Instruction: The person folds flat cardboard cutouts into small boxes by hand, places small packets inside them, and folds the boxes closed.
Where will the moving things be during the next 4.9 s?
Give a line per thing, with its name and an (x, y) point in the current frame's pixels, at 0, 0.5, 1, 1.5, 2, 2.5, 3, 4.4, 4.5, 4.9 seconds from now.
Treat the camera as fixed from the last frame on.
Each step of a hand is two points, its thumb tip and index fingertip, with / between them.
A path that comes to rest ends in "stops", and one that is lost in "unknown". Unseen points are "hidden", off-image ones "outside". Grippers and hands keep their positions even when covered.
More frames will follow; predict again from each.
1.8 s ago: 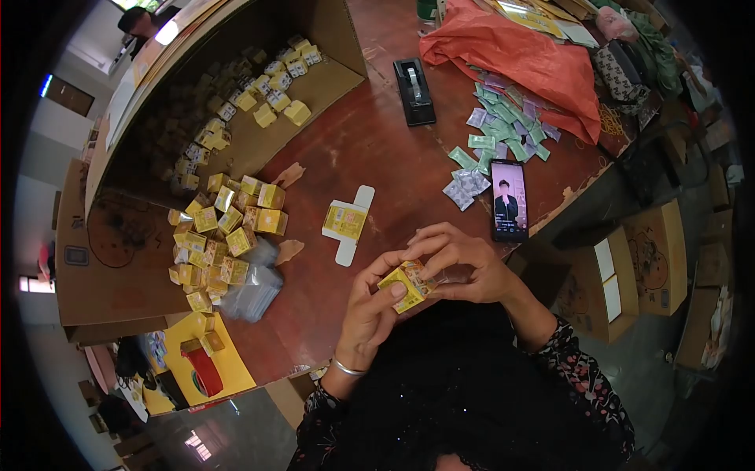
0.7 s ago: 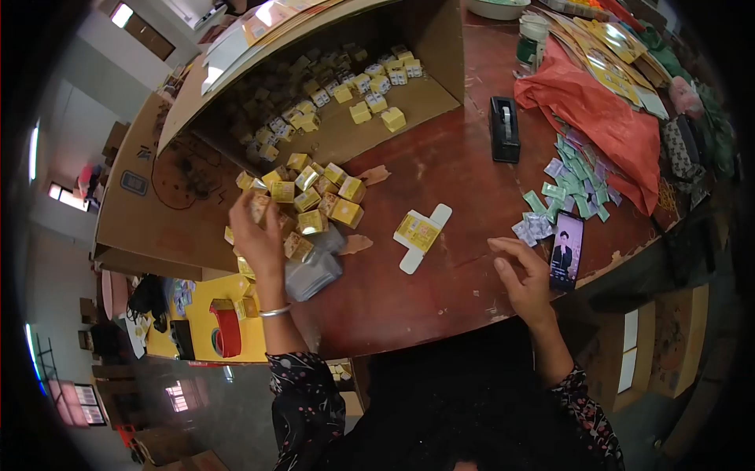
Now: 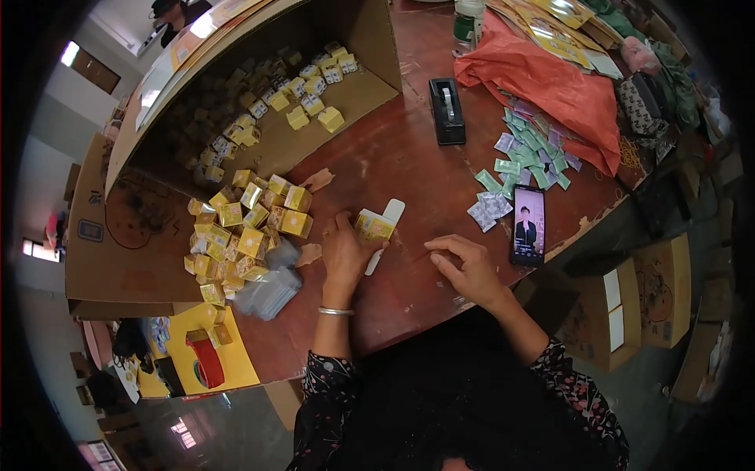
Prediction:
small yellow cardboard box: (374, 228) (401, 266) (407, 272) (423, 293) (435, 286) (442, 301) (435, 304) (428, 292) (432, 294) (425, 256)
left hand: (381, 241)/(352, 224) (386, 258)/(380, 257) (392, 274)/(382, 271) (419, 307)/(408, 300) (431, 304)/(405, 258) (437, 319)/(433, 293) (429, 309)/(405, 280) (427, 297)/(428, 288) (431, 296)/(432, 283) (412, 287)/(377, 245)
right hand: (436, 258)/(431, 245) (425, 258)/(422, 242) (428, 274)/(426, 256) (434, 299)/(430, 291) (440, 312)/(434, 255) (444, 310)/(425, 277) (437, 305)/(425, 288) (434, 298)/(435, 285) (437, 301)/(436, 285) (438, 278)/(443, 250)

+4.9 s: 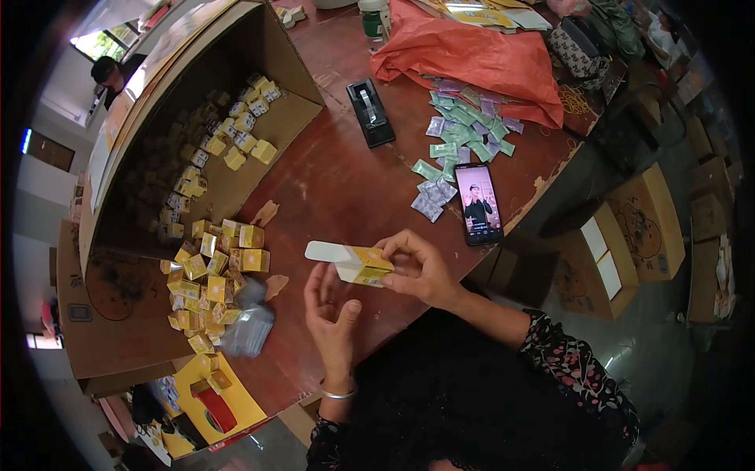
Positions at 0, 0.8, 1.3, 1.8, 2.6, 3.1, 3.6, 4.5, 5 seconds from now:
small yellow cardboard box: (365, 266) (354, 286) (365, 286) (370, 289) (382, 310) (376, 306) (380, 306) (272, 315) (178, 315)
small pale purple packet: (427, 207) (427, 207) (421, 212) (371, 284) hidden hidden hidden hidden hidden
left hand: (358, 299)/(321, 265) (363, 299)/(338, 270) (373, 300)/(348, 269) (379, 306)/(346, 272) (385, 323)/(370, 307) (381, 312)/(353, 296) (387, 313)/(365, 294) (288, 323)/(270, 318) (183, 315)/(168, 315)
right hand: (385, 283)/(384, 255) (435, 217)/(412, 200) (425, 220)/(422, 211) (381, 286)/(372, 273) (383, 318)/(364, 296) (382, 309)/(364, 292) (383, 299)/(376, 292) (367, 311)/(352, 285) (355, 312)/(344, 306)

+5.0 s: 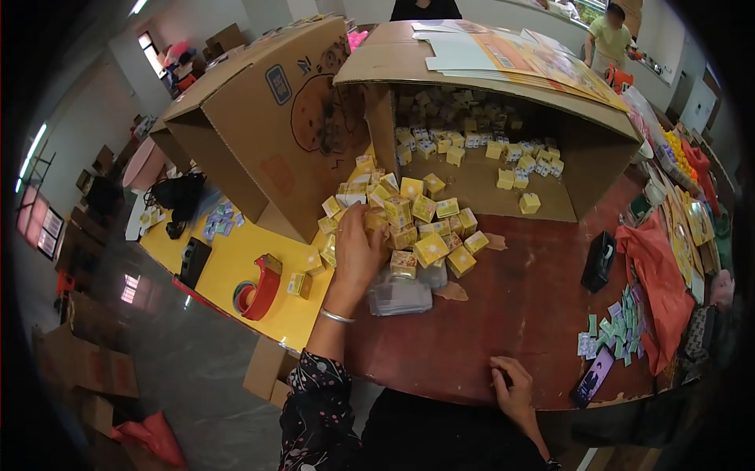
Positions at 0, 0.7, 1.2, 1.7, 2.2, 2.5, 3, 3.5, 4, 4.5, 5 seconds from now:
stack of flat yellow and white box cutouts: hidden hidden (361, 189) (442, 225) (535, 354) (537, 365) (540, 333) (537, 347) (521, 319) (524, 327) (542, 290)
thin rubber band: hidden hidden hidden (452, 256) (559, 348) (555, 364) (540, 341) (495, 294) (548, 287) hidden hidden
left hand: (377, 224)/(365, 206) (347, 209)/(363, 174) (344, 201)/(361, 162) (454, 251)/(461, 156) (527, 365)/(534, 348) (523, 377)/(522, 354) (531, 344)/(533, 340) (491, 297)/(489, 298) (538, 290)/(539, 288) (641, 326)/(643, 319) (650, 365)/(652, 361)
right hand: (494, 370)/(493, 360) (500, 365)/(494, 360) (501, 363)/(497, 358) (530, 333)/(534, 306) (547, 383)/(593, 365) (562, 374)/(589, 376) (536, 363)/(564, 344) (551, 357)/(549, 339) (538, 323)/(537, 309) (545, 321)/(555, 319) (507, 376)/(522, 356)

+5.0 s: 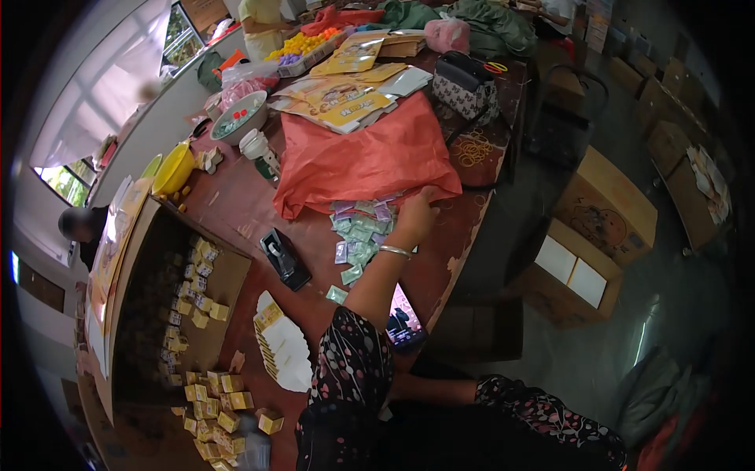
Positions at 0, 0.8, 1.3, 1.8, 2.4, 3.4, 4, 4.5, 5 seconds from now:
small yellow cardboard box: hidden hidden hidden (308, 339) (309, 378) (329, 418) (318, 426) (326, 425) (328, 425)
left hand: (437, 205)/(434, 200) (349, 402)/(347, 383) (312, 401)/(297, 389) (313, 405)/(306, 398) (306, 404)/(291, 396) (346, 432)/(305, 405) (328, 433)/(319, 423) (328, 429)/(310, 418) (335, 428)/(314, 417)
right hand: (354, 400)/(341, 379) (272, 318)/(264, 301) (276, 334)/(275, 313) (308, 342)/(310, 319) (327, 372)/(326, 366) (340, 432)/(316, 404) (331, 431)/(309, 405) (330, 427)/(321, 419) (327, 423)/(326, 417)

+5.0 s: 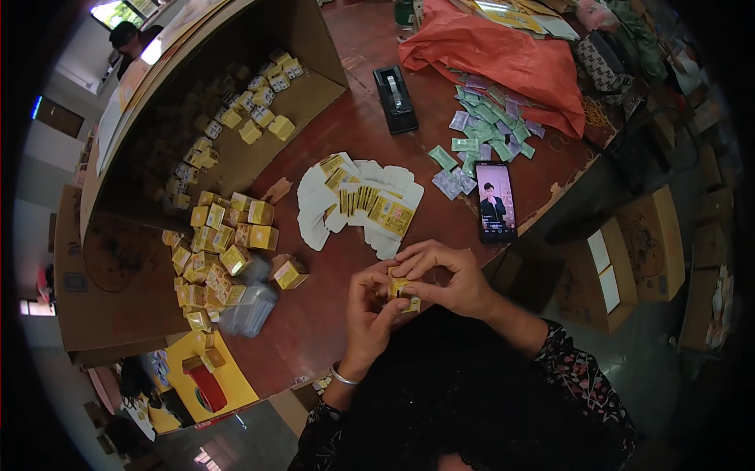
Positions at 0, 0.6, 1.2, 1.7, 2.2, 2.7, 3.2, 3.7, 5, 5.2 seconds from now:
small yellow cardboard box: (403, 293) (402, 288) (399, 245) (387, 259) (401, 261) (406, 274) (417, 282) (414, 294) (404, 286) (402, 287)
small pale purple packet: (447, 184) (447, 184) (447, 184) (442, 185) (403, 245) (406, 272) hidden hidden hidden hidden
left hand: (407, 300)/(386, 277) (404, 294)/(398, 279) (400, 287)/(357, 231) (395, 277)/(375, 244) (406, 279)/(383, 248) (411, 295)/(389, 260) (411, 297)/(405, 264) (415, 308)/(408, 283) (405, 291)/(394, 273) (403, 293)/(399, 281)
right hand: (407, 289)/(409, 280) (413, 295)/(410, 285) (424, 264)/(425, 245) (446, 186)/(454, 180) (410, 246)/(419, 244) (429, 282)/(412, 251) (417, 300)/(417, 266) (417, 300)/(406, 270) (409, 286)/(400, 272) (410, 288)/(398, 272)

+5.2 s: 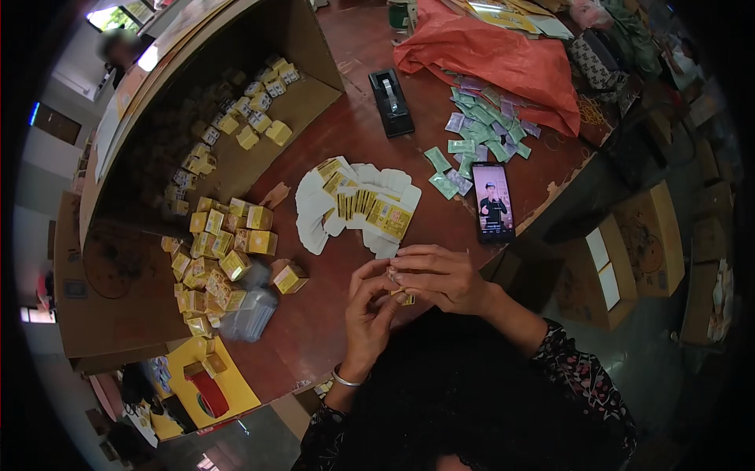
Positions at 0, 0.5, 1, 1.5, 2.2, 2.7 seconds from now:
small yellow cardboard box: (401, 288) (256, 282) (273, 283) stops
small yellow cardboard box: (389, 218) (389, 219) (407, 271) (412, 275) (422, 305) (421, 295)
left hand: (403, 295)/(398, 283) (263, 268)/(244, 258) (402, 297)/(395, 281) (419, 294)/(394, 266) (417, 307)/(410, 292) (419, 298)/(391, 269)
right hand: (409, 290)/(397, 274) (397, 239)/(409, 206) (422, 268)/(421, 263) (418, 305)/(406, 251) (417, 299)/(406, 278) (416, 297)/(406, 276)

